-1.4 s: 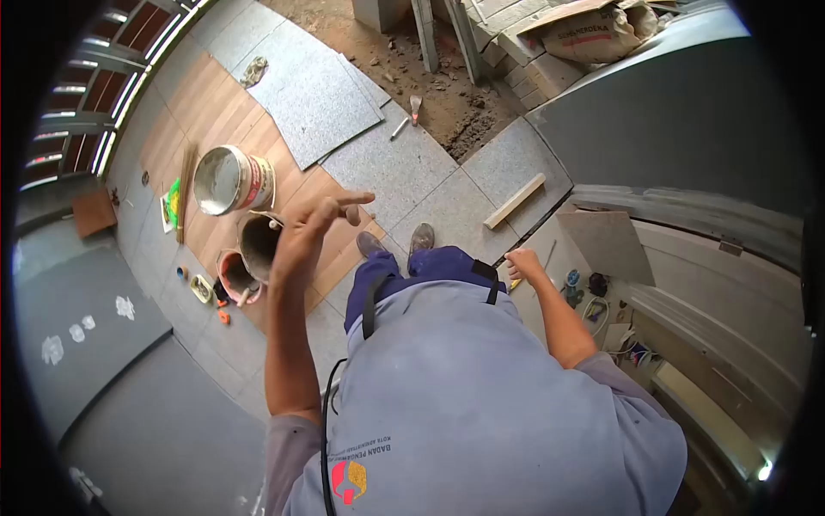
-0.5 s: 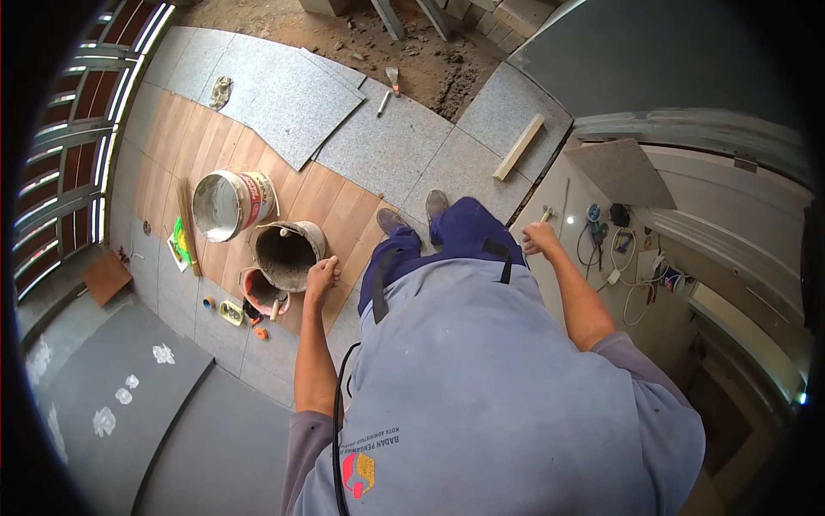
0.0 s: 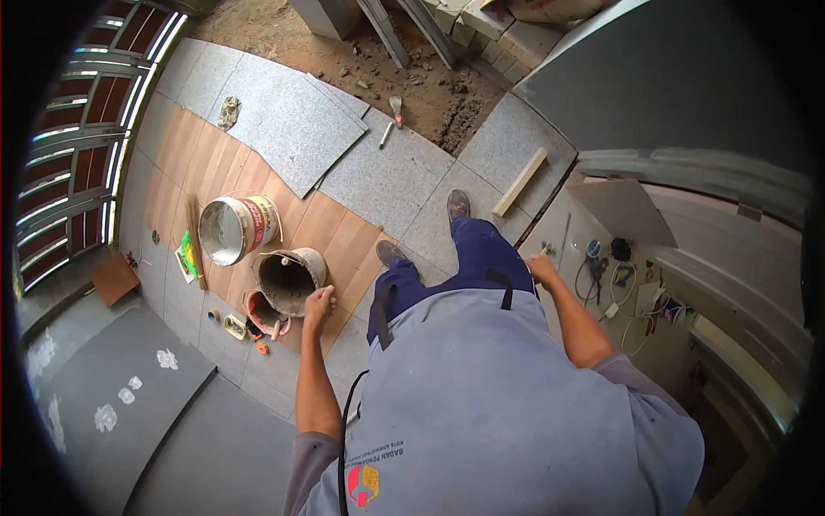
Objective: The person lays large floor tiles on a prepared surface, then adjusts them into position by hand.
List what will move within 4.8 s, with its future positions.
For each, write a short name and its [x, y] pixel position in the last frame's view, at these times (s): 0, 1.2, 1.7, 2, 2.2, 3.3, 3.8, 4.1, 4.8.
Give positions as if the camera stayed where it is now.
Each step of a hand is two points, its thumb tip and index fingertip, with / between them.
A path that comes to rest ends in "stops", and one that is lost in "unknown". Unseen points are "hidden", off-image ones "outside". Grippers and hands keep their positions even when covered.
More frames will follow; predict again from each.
left hand: [332, 286]/[337, 292] [359, 302]/[362, 302] [356, 305]/[358, 304] [356, 305]/[359, 304] [356, 305]/[358, 304] [335, 138]/[337, 146] [360, 76]/[361, 85] [367, 84]/[366, 93] [368, 37]/[365, 42]
right hand: [524, 261]/[525, 266] [533, 218]/[534, 223] [528, 220]/[529, 224] [523, 213]/[524, 220] [523, 216]/[525, 224] [519, 62]/[523, 68] [498, 77]/[502, 83] [482, 77]/[487, 76] [456, 47]/[462, 42]

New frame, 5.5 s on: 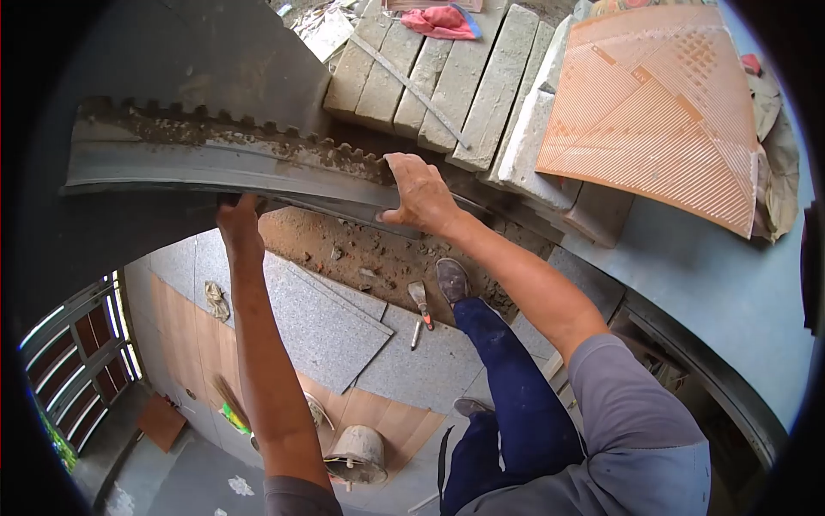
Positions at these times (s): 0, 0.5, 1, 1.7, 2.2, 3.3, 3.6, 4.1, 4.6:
long notched metal channel with mortar: [290, 161] [266, 157] [298, 135] [459, 65] [433, 1] [491, 148] stops
shorter grey metal channel: [316, 209] [282, 208] [272, 239] [254, 284] [249, 280] [287, 254] [464, 203] [733, 91] [710, 58]
left hand: [257, 187]/[248, 177] [254, 201]/[236, 192] [244, 256]/[235, 250] [226, 319]/[216, 311] [226, 306]/[218, 295] [272, 324]/[251, 268] [289, 378]/[226, 227] unknown
right hand: [388, 212]/[393, 151] [360, 211]/[366, 143] [368, 205]/[370, 144] [248, 58]/outside unknown

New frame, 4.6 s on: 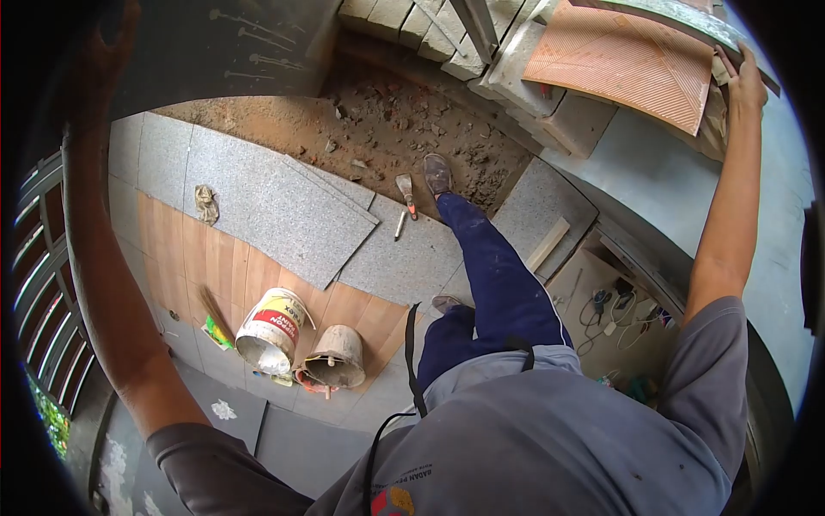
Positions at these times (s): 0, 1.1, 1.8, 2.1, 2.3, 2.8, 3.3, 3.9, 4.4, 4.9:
right hand: [733, 42]/[736, 56] [745, 74]/[735, 74] [708, 116]/[698, 112] [538, 195]/[541, 197] [524, 221]/[528, 224] [516, 194]/[520, 203] [515, 203]/[518, 210] [631, 242]/[631, 239] [774, 342]/[779, 337] [783, 330]/[786, 325]

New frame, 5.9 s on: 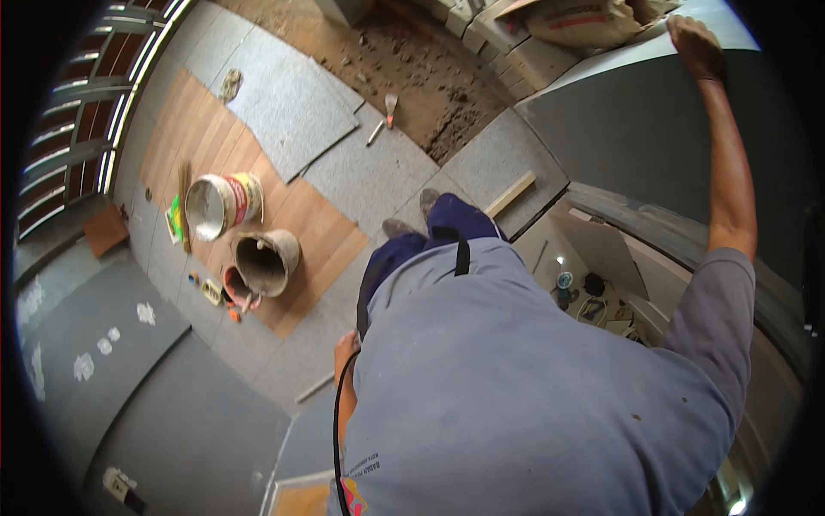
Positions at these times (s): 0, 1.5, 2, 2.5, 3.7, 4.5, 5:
left hand: [351, 336]/[355, 338] [307, 315]/[312, 316] [368, 245]/[370, 247] [387, 239]/[388, 242] [373, 243]/[376, 245] [333, 229]/[336, 228] [331, 228]/[333, 227]
right hand: [674, 18]/[684, 27] [509, 224]/[515, 225] [424, 202]/[432, 191] [426, 179]/[440, 171] [371, 236]/[381, 238] [309, 197]/[307, 185] [303, 193]/[302, 182]

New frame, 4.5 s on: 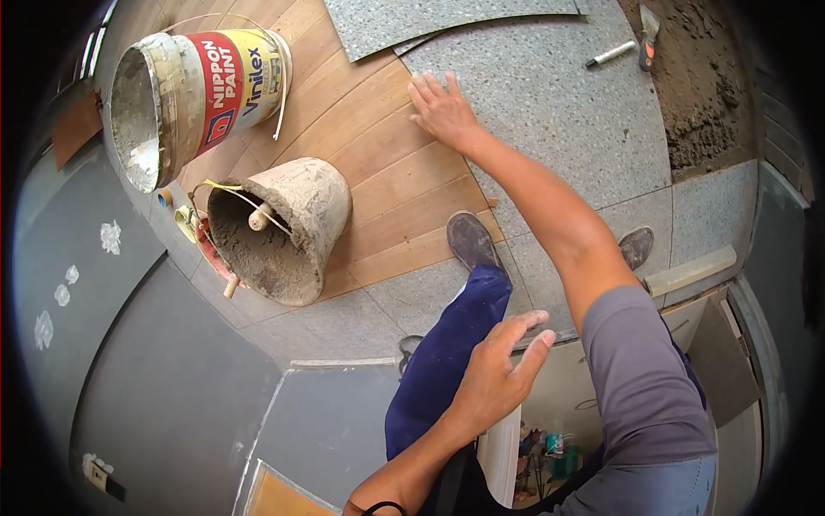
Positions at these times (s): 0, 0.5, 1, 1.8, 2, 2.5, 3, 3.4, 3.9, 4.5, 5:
left hand: [547, 340]/[541, 317] [538, 331]/[532, 309] [576, 356]/[566, 342] [516, 481]/[498, 468] [553, 513]/[529, 501] outside/[573, 507] outside outside outside outside outside
right hand: [414, 115]/[415, 85] [399, 101]/[402, 71] [618, 265]/[620, 264] [657, 421]/[654, 417] [666, 425]/[662, 423] [631, 463]/[626, 459] [606, 487]/[603, 483] [602, 486]/[595, 484] [607, 488]/[600, 486] [691, 445]/[684, 442] [717, 431]/[711, 427]

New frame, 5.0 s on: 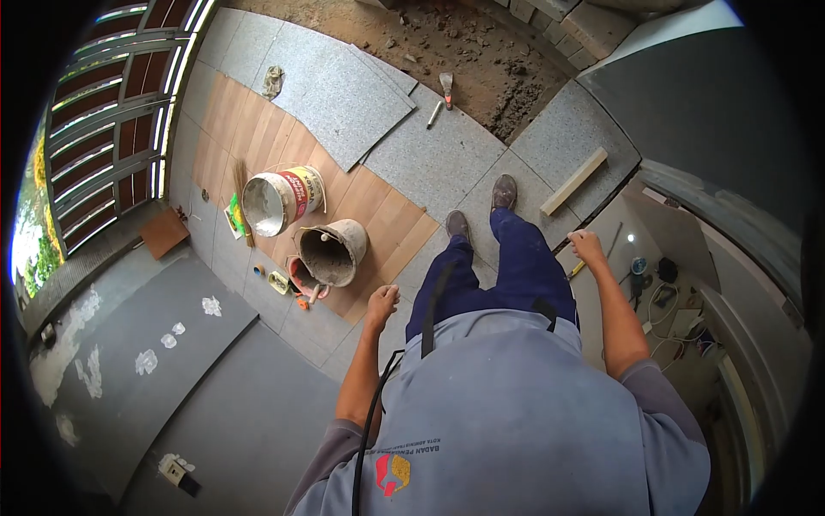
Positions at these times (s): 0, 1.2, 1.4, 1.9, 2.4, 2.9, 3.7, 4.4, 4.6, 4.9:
left hand: [396, 286]/[399, 291] [321, 272]/[327, 275] [326, 275]/[330, 279] [331, 277]/[331, 282] [336, 270]/[341, 272] [336, 270]/[340, 273] [330, 157]/[333, 163] [335, 150]/[336, 155] stops
right hand: [569, 235]/[570, 239] [510, 285]/[510, 291] [508, 278]/[509, 282] [510, 279]/[512, 283] [518, 279]/[520, 282] [533, 250]/[533, 254] [395, 119]/[404, 123] [405, 98]/[410, 98] stops

